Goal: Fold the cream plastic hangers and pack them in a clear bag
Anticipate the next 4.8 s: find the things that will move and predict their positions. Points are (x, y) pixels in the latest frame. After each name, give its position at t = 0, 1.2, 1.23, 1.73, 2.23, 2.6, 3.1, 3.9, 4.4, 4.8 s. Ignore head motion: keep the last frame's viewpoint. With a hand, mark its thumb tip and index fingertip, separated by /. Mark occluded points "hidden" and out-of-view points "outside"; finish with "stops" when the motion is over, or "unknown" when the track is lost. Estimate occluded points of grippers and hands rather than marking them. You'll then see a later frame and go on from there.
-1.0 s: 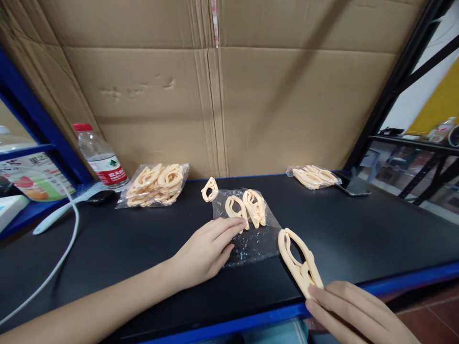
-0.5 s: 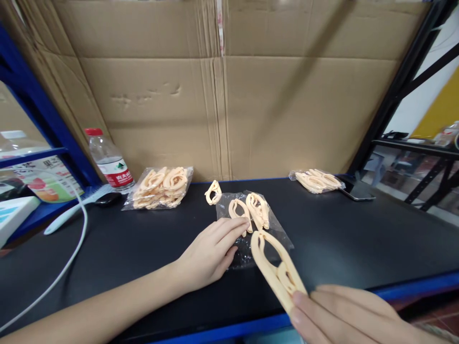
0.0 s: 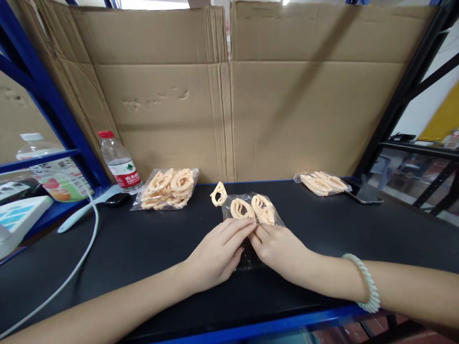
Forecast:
cream folded plastic hanger: (219, 195) (234, 193) (236, 192) (245, 184) (260, 187) (279, 196) (266, 260) (246, 217) (247, 219) (250, 217)
left hand: (239, 247)/(260, 228) (241, 252)/(259, 235) (241, 252)/(259, 235) (241, 252)/(259, 235) (241, 251)/(259, 235) (241, 250)/(260, 234) (233, 246)/(256, 222) (228, 232)/(245, 213) (213, 241)/(229, 229) (228, 239)/(230, 241)
right hand: (258, 237)/(251, 235) (246, 196)/(242, 194) (248, 195)/(244, 194) (254, 180)/(250, 177) (274, 188)/(272, 180) (284, 203)/(284, 190) (281, 290)/(264, 293) (237, 236)/(234, 230) (288, 215)/(280, 214) (288, 245)/(281, 229)

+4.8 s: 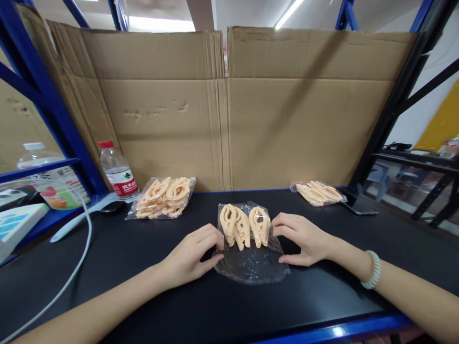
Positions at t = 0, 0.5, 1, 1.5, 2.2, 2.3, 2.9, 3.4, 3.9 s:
cream folded plastic hanger: (242, 229) (241, 228) (239, 225) (240, 224) (239, 219) (240, 219) (240, 219) (239, 215) hidden
clear bag holding cream hangers: (250, 243) (249, 240) (246, 236) (243, 222) (242, 217) (243, 218) (243, 217) (242, 214) (260, 205)
left hand: (220, 252)/(222, 254) (217, 253)/(220, 259) (213, 252)/(214, 257) (217, 231)/(211, 229) (214, 230)/(221, 232) (214, 230)/(221, 234) (220, 238)/(225, 230) (217, 233)/(224, 234) (227, 197)/(229, 201)
right hand: (280, 259)/(273, 242) (289, 253)/(281, 242) (282, 262)/(279, 252) (271, 231)/(283, 233) (270, 225)/(260, 227) (271, 225)/(260, 226) (277, 235)/(261, 223) (276, 226)/(267, 228) (292, 190)/(288, 199)

